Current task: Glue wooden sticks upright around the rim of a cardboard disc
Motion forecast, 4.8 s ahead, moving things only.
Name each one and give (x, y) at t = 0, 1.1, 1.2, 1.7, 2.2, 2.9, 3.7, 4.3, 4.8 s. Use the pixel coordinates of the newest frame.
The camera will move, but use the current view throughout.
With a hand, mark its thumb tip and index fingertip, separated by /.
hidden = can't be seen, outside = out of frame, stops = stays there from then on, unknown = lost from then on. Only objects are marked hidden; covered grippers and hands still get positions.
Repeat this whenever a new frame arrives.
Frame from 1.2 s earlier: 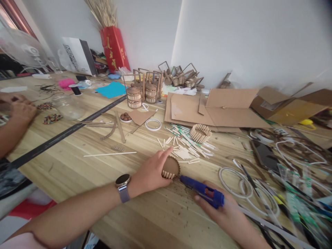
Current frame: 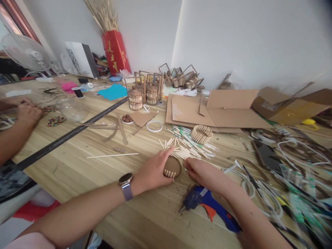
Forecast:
blue hot glue gun: (201, 196) (201, 196) (201, 196) (201, 196) (201, 196) (201, 195) (212, 175) (208, 184) (206, 185)
short wooden stick: (186, 170) (177, 175) (177, 175) (176, 175) (176, 175) hidden hidden hidden hidden
right hand: (192, 171)/(187, 172) (180, 174)/(179, 177) (180, 174)/(180, 177) (178, 174)/(180, 176) (179, 176)/(179, 174) (209, 207)/(213, 204) (205, 186)/(202, 182) (196, 190)/(192, 186) (196, 189)/(192, 187)

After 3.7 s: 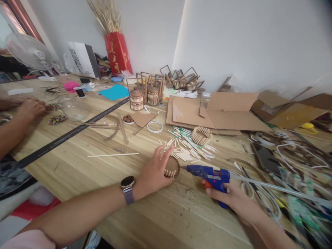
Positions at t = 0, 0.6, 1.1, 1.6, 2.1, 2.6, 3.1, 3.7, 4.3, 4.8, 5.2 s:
blue hot glue gun: (212, 176) (207, 185) (206, 185) (205, 185) (205, 185) (198, 204) stops
short wooden stick: (209, 170) (209, 170) (209, 170) (209, 170) (209, 170) (209, 170) (207, 169) (199, 167) (178, 174) stops
right hand: (204, 186)/(201, 183) (195, 190)/(191, 187) (195, 189)/(192, 188) (196, 190)/(192, 190) (195, 189)/(192, 189) (202, 198)/(205, 212) (208, 170)/(207, 168) (200, 169)/(198, 171) (180, 173)/(178, 176) stops

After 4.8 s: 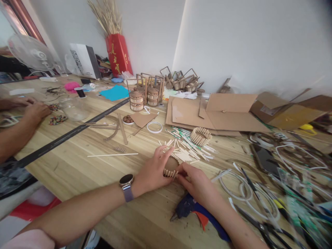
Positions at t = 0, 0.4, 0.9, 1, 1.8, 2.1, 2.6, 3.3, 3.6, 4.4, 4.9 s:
blue hot glue gun: (193, 205) (193, 205) (193, 205) (196, 202) (194, 185) (192, 182) (202, 178) (200, 172) (200, 173) (205, 171) (202, 173)
right hand: (178, 174)/(177, 177) (179, 175)/(176, 176) (194, 191)/(199, 196) (208, 208)/(212, 212) (205, 196)/(205, 194) (200, 193)/(202, 187) (204, 191)/(200, 186) (192, 183)/(193, 185) (191, 182)/(190, 182) (195, 180)/(191, 179) (193, 181)/(186, 175)

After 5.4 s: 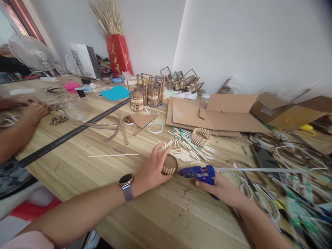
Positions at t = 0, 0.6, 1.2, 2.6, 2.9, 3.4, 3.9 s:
blue hot glue gun: (202, 174) (202, 173) (202, 173) (206, 205) stops
short wooden stick: (195, 162) (195, 162) (195, 162) (193, 162) (197, 167) stops
right hand: (193, 181)/(186, 176) (193, 181)/(186, 176) (193, 180)/(186, 176) (198, 167)/(190, 165) (201, 169)/(197, 172) (201, 172)/(197, 173) (197, 169)/(194, 172)

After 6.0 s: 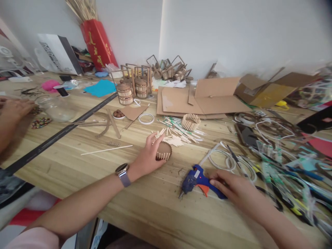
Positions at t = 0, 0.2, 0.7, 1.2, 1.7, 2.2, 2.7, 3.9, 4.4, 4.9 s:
blue hot glue gun: (197, 178) (199, 179) (198, 179) (195, 169) (202, 154) (198, 160) (195, 162) (192, 161) (192, 161) (193, 165)
right hand: (210, 179)/(211, 185) (214, 184)/(210, 186) (215, 192)/(210, 191) (208, 178)/(203, 174) (194, 162)/(193, 165) (190, 165)/(192, 171) (187, 168)/(183, 163) (185, 167)/(180, 161) (185, 167)/(182, 162) (191, 168)/(200, 182)

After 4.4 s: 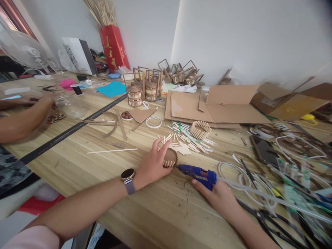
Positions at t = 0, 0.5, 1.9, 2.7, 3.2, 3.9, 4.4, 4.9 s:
blue hot glue gun: (202, 176) (203, 181) (192, 183) (192, 183) (192, 183) (192, 183) (192, 183) (202, 179)
short wooden stick: hidden hidden (188, 162) (176, 164) (174, 165) (176, 166) hidden hidden
right hand: (192, 179)/(188, 173) (199, 182)/(207, 199) (196, 164)/(198, 170) (179, 160)/(174, 163) (178, 164)/(176, 167) (179, 165)/(172, 160) unknown

